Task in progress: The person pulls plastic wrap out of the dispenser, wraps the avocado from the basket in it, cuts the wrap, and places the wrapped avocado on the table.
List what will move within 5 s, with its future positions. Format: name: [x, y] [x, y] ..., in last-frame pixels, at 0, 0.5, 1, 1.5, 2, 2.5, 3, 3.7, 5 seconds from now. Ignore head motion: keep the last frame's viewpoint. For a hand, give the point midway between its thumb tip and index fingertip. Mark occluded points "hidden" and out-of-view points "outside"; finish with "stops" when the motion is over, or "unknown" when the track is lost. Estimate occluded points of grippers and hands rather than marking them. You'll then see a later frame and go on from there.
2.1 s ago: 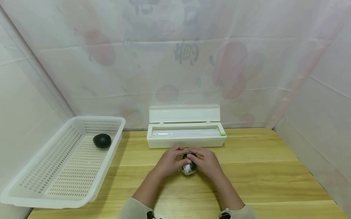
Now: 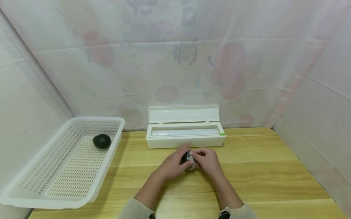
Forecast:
left hand: [198, 156] [191, 150] [189, 147] [194, 152] [191, 154] [200, 150] [197, 152] [196, 145] [200, 153]
right hand: [197, 154] [194, 155] [192, 150] [196, 149] [190, 151] [198, 147] [200, 150] [203, 150] [199, 146]

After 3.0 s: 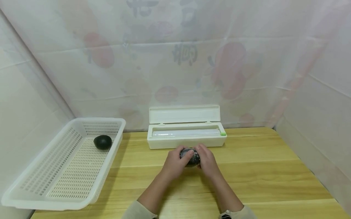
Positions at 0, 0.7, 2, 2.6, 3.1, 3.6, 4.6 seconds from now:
right hand: [201, 150] [204, 151] [200, 147] [197, 147] [198, 150] [196, 151] [203, 140]

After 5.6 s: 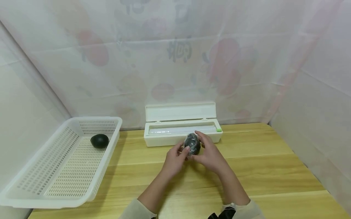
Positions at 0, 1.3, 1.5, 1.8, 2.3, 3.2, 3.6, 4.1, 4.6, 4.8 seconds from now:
avocado in plastic wrap: [192, 145] [225, 149] [231, 144] [229, 136] [225, 132] [224, 131] [223, 130] hidden hidden hidden
left hand: [193, 144] [201, 146] [183, 139] [162, 131] [153, 131] [158, 135] [157, 134] [157, 133] [155, 132] [155, 131]
right hand: [198, 145] [229, 149] [236, 144] [235, 136] [231, 130] [230, 129] [226, 127] [214, 131] [215, 128] [215, 128]

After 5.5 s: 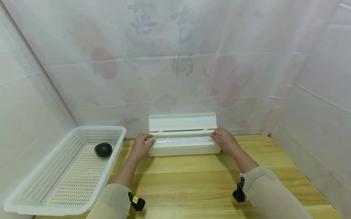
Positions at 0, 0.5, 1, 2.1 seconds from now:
left hand: [159, 139] [158, 141] [159, 138] [157, 128]
right hand: [217, 138] [218, 139] [217, 135] [221, 125]

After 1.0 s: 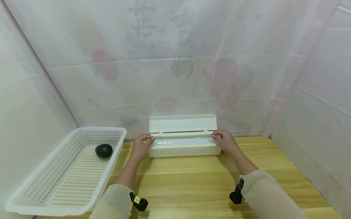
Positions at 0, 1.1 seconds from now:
left hand: [159, 139] [157, 129]
right hand: [217, 136] [221, 126]

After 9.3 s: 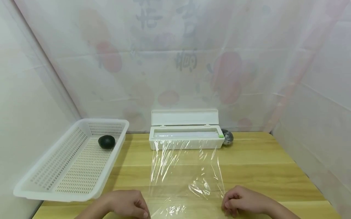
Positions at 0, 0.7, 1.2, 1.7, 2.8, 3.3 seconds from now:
left hand: outside [165, 159] [170, 163] [168, 200] [114, 136] [110, 130]
right hand: [231, 209] [217, 168] [223, 182] [232, 214] [235, 217] [234, 217]

